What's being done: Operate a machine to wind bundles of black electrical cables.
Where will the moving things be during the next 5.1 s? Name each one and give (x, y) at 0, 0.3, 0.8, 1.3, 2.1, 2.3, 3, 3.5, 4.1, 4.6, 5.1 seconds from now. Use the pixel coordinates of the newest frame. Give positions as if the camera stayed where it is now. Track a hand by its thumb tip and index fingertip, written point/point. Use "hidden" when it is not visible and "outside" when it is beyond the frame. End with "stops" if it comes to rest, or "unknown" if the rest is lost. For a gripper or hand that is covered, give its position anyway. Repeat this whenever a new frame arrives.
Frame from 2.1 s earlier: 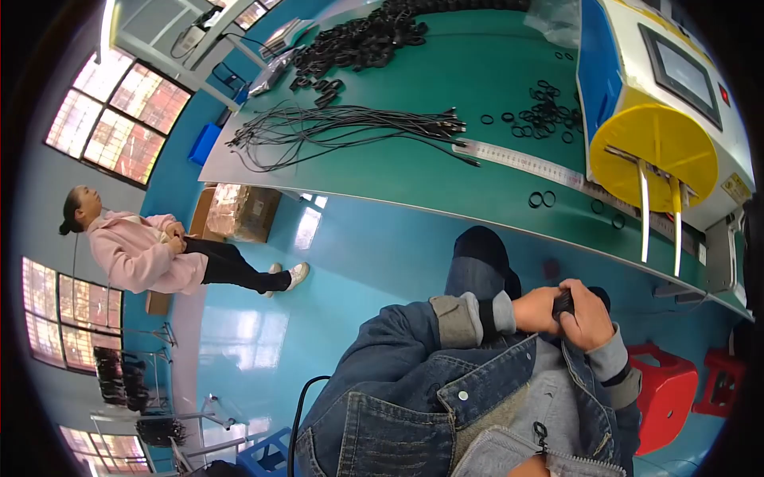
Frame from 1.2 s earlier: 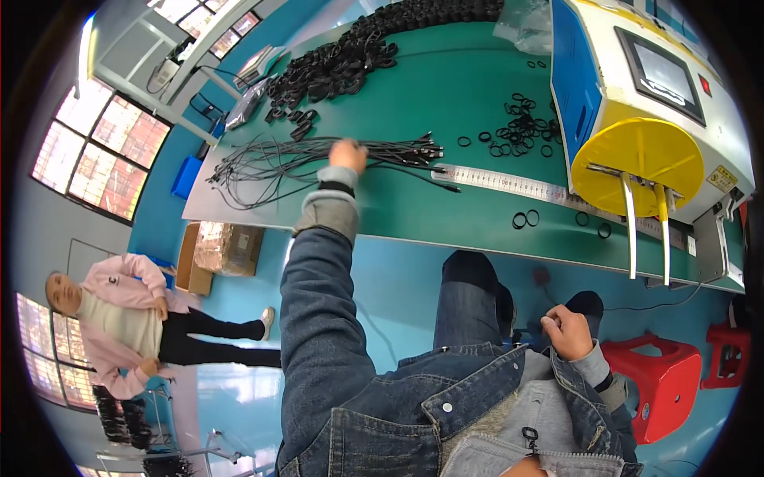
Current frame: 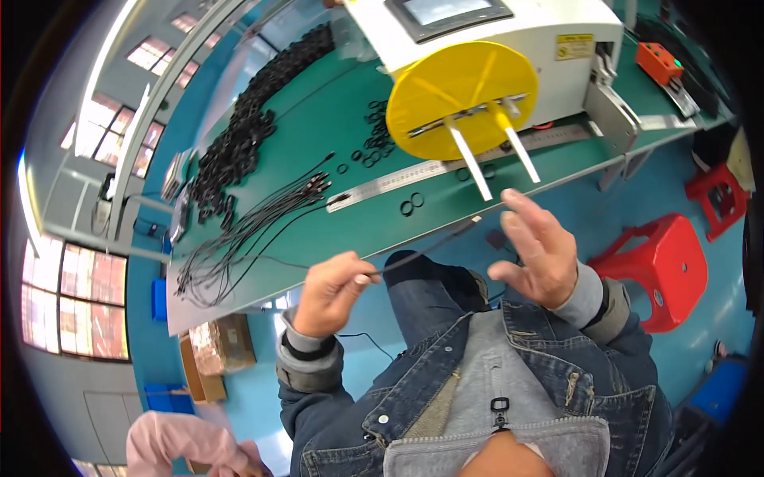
black cable: (334, 272) (414, 234) (446, 142) (435, 150) (487, 149) (502, 143) (507, 148) (510, 157) (522, 243) (510, 261) (509, 258)
left hand: (368, 272)/(372, 275) (444, 221)/(454, 228) (457, 138)/(457, 135) (438, 152)/(435, 143) (461, 184)/(457, 166) (483, 167)/(481, 145) (489, 170)/(463, 117) (503, 174)/(490, 148) (520, 260)/(508, 231) (508, 291)/(497, 251) (520, 272)/(515, 262)
right hand: (495, 255)/(500, 217) (541, 215)/(546, 190) (506, 133)/(514, 127) (536, 212)/(539, 211) (532, 239)/(536, 239) (534, 206)/(541, 206) (502, 165)/(521, 110) (497, 176)/(521, 135) (513, 232)/(524, 214) (501, 247)/(511, 235) (499, 252)/(506, 239)

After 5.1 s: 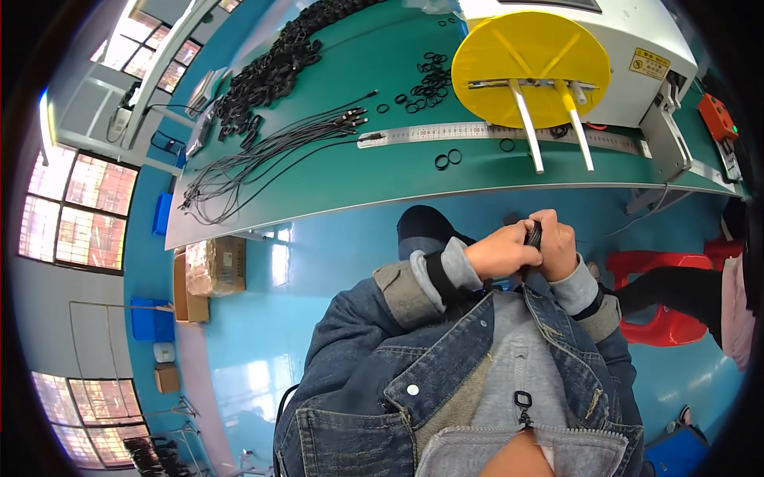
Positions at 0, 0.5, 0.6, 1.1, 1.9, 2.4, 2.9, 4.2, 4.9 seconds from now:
black cable: (532, 236) (517, 228) (515, 232) (505, 233) (480, 195) (500, 217) (506, 218) (239, 135) (239, 135)
black cable: (277, 173) (277, 173) (277, 173) (277, 173) (277, 173) (277, 173) (277, 173) (277, 173) (357, 199)
small black band: (507, 145) (507, 145) (507, 145) (507, 145) (496, 210) (531, 226) (510, 231) hidden hidden
left hand: (539, 254)/(535, 243) (516, 254)/(501, 257) (516, 260)/(501, 263) (506, 266)/(498, 262) (496, 216)/(494, 211) (507, 242)/(502, 235) (512, 253)/(511, 224) (288, 115)/(275, 112) (435, 203)/(433, 197)
right hand: (521, 228)/(532, 216) (506, 233)/(507, 224) (508, 237)/(504, 227) (500, 241)/(499, 227) (496, 210)/(496, 222) (531, 241)/(523, 239) (503, 242)/(502, 237) (475, 237)/(480, 237) (514, 225)/(513, 204)

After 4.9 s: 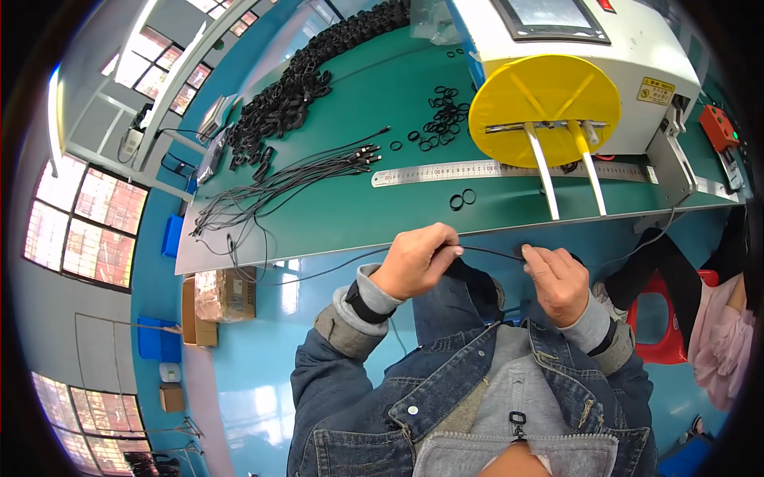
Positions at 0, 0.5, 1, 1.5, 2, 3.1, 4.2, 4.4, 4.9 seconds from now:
black cable: (382, 250) (524, 145) (511, 146) (536, 160) (564, 168) (578, 167) (557, 282) (548, 280) (546, 279)
left hand: (456, 250)/(454, 244) (529, 151)/(528, 142) (509, 149)/(507, 142) (505, 177)/(503, 159) (527, 186)/(528, 160) (560, 181)/(553, 143) (550, 306)/(551, 269) (533, 310)/(527, 280) (543, 312)/(540, 246)
right hand: (530, 268)/(531, 249) (584, 160)/(591, 153) (603, 212)/(607, 211) (580, 249)/(581, 248) (581, 249)/(583, 248) (554, 190)/(575, 141) (545, 267)/(550, 259) (537, 270)/(546, 257) (526, 276)/(538, 261)

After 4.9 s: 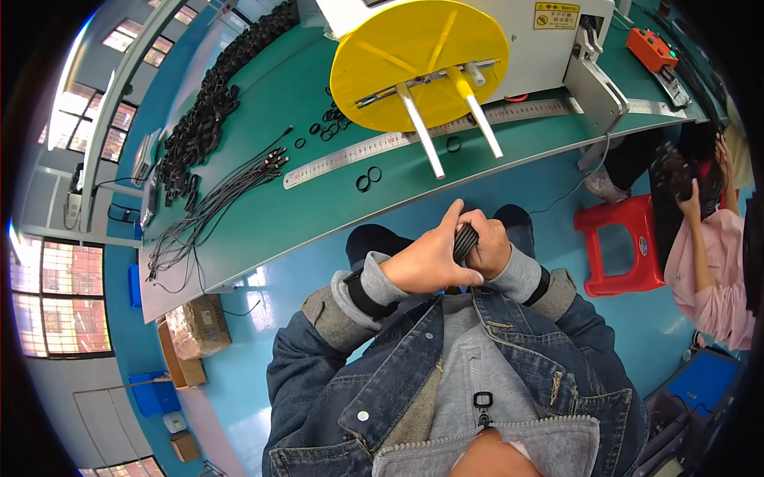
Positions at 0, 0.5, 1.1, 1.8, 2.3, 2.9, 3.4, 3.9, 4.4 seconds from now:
black cable: (464, 242) (431, 247) (396, 264) (378, 232) (412, 222) (456, 244) (447, 240) (452, 228) (452, 244)
small black band: (374, 174) (374, 174) (374, 174) (383, 175) (436, 227) (468, 238) (448, 243) hidden hidden
left hand: (475, 275)/(459, 208) (434, 271)/(429, 272) (400, 274)/(400, 267) (386, 242)/(386, 239) (430, 229)/(427, 221) (469, 269)/(472, 263) (454, 258)/(471, 239) (443, 244)/(451, 224) (455, 264)/(465, 257)
right hand: (451, 242)/(457, 224) (428, 247)/(424, 235) (382, 262)/(386, 253) (383, 178)/(380, 169) (441, 223)/(438, 231) (475, 249)/(459, 221) (476, 212)/(472, 211) (457, 222)/(460, 216) (451, 256)/(445, 241)

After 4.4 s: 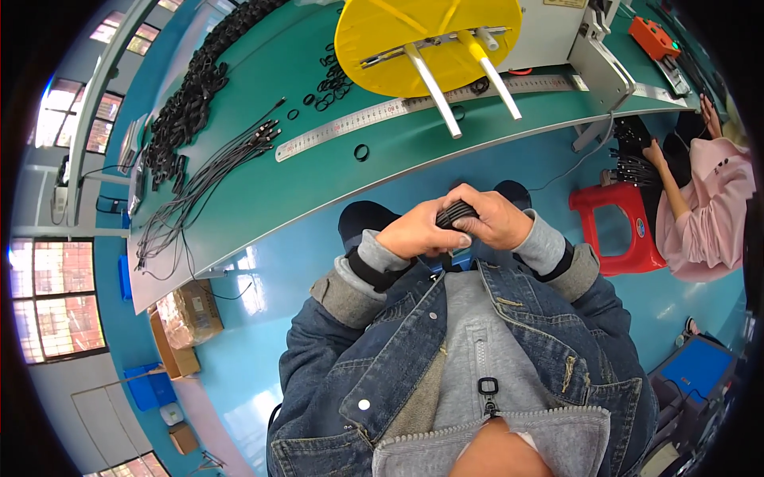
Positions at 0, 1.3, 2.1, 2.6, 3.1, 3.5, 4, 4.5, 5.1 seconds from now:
black cable: (455, 215) (408, 220) (167, 188) hidden hidden hidden hidden hidden hidden
black cable: hidden hidden (225, 186) (247, 187) (395, 193) (383, 103) (404, 73) (400, 78) (443, 78)
left hand: (462, 233)/(471, 226) (411, 221)/(406, 215) (239, 170)/(236, 166) (281, 171)/(280, 158) (453, 192)/(463, 178) (420, 99)/(417, 88) (410, 74)/(408, 66) (398, 82)/(394, 70) (406, 109)/(402, 85)
right hand: (457, 225)/(451, 209) (403, 215)/(410, 203) (440, 213)/(445, 213) (452, 195)/(451, 178) (534, 182)/(554, 162) (506, 91)/(513, 78) (497, 73)/(502, 68) (534, 169)/(533, 168) (523, 176)/(521, 176)

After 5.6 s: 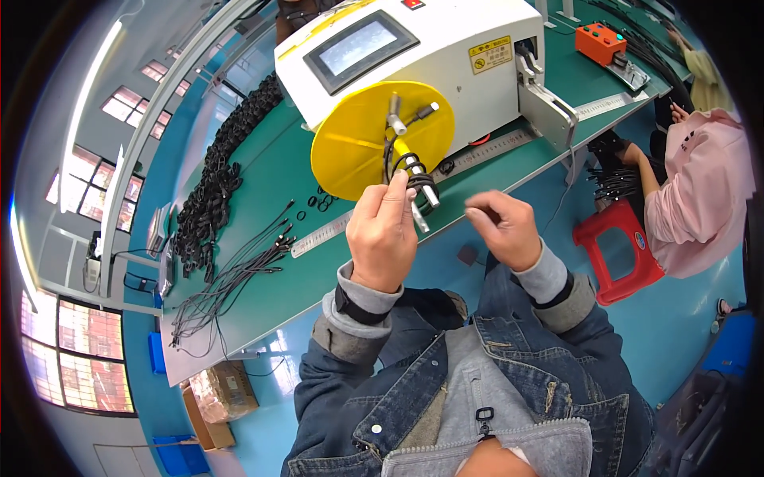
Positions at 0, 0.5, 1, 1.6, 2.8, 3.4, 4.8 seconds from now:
black cable: (414, 179) (415, 180) (412, 180) (413, 182) (456, 242) (423, 266) (394, 225)
left hand: (408, 198)/(401, 177) (424, 196)/(416, 189) (425, 202)/(416, 200) (415, 197)/(385, 163) (453, 253)/(436, 244) (429, 268)/(443, 262) (411, 216)/(414, 221)
right hand: (472, 211)/(474, 207) (436, 198)/(449, 195) (442, 199)/(450, 187) (430, 205)/(432, 133) (450, 237)/(457, 224) (426, 250)/(426, 245) (433, 203)/(435, 200)

